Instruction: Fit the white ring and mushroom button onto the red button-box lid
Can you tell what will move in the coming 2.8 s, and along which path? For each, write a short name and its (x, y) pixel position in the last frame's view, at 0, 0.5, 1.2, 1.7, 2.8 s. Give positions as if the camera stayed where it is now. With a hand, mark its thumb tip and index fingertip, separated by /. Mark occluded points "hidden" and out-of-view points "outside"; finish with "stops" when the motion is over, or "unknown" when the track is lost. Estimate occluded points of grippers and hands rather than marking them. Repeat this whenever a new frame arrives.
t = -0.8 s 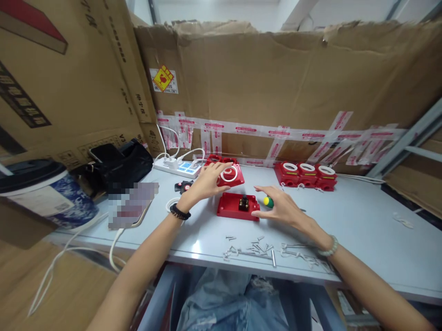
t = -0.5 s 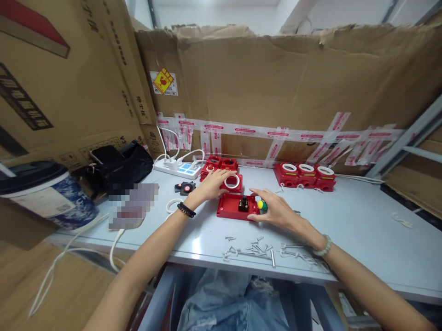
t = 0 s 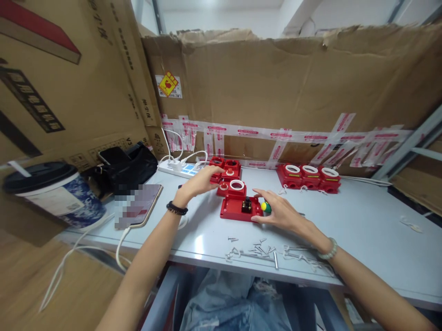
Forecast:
small black switch block: hidden hidden (203, 177) (253, 200) (253, 203)
left hand: (218, 184)/(225, 173) (202, 201)/(202, 193) (206, 179)/(204, 170) (253, 200)/(260, 191) (255, 203)/(256, 191)

